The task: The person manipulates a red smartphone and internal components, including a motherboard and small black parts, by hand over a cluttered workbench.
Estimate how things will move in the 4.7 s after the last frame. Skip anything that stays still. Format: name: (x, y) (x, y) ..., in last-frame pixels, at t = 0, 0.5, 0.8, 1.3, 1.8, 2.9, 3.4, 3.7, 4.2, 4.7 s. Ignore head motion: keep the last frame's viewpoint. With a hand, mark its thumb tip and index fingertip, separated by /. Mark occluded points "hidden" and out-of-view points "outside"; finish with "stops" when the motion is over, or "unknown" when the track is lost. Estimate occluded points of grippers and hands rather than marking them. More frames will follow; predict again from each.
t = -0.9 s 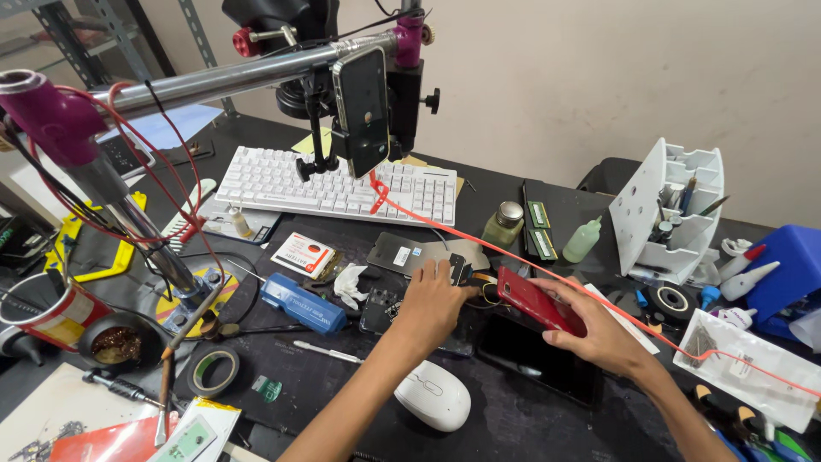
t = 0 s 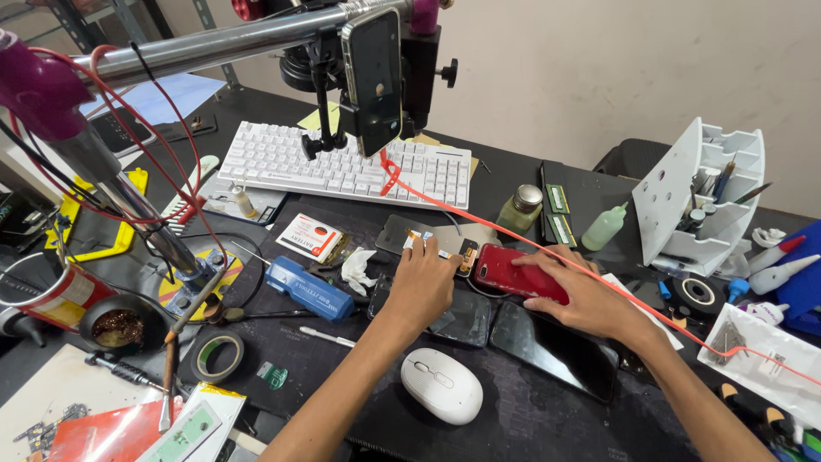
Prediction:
red smartphone: (520, 275) (506, 273) (476, 294) stops
blue handheld rotary tool: (309, 287) (309, 287) (309, 287) (309, 287) (309, 287) (293, 282) (265, 262) (258, 268) (270, 274) (270, 274)
left hand: (446, 276)/(455, 260) (425, 307)/(430, 281) (337, 426)/(312, 430) outside outside outside outside outside outside outside
right hand: (525, 307)/(518, 263) (514, 302)/(503, 252) (477, 332)/(460, 282) (279, 393)/(279, 366) (171, 452)/(170, 423) (264, 304)/(291, 274) (234, 279)/(256, 250) (225, 288)/(243, 250) (216, 342)/(226, 327) (214, 334)/(228, 329)

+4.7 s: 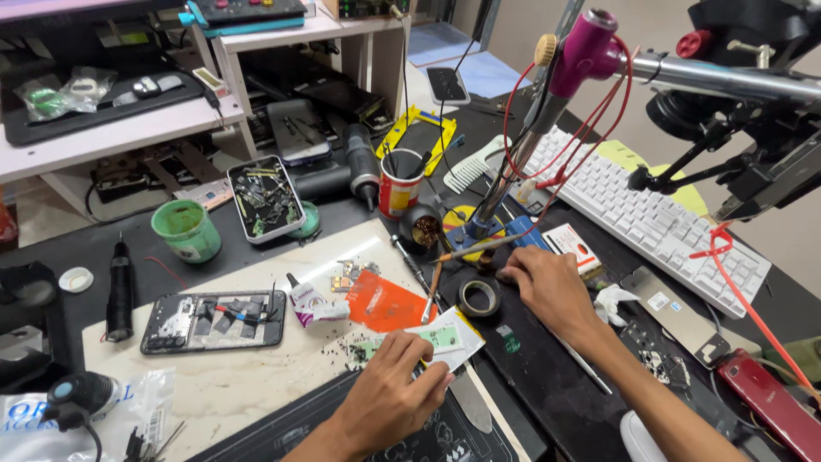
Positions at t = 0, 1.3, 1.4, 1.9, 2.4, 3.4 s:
phone motherboard: (353, 275) (348, 274) (350, 274) (415, 262) (573, 336) (561, 351)
left hand: (449, 381)/(438, 372) (442, 375)/(427, 368) (443, 374)/(428, 369) (440, 374)/(427, 370) (438, 381)/(419, 380) (436, 370)/(431, 360)
right hand: (506, 272)/(514, 274) (372, 272)/(381, 261) (372, 268)/(377, 260) (433, 252)/(434, 243) (605, 332)/(596, 322) (595, 365)/(580, 345)

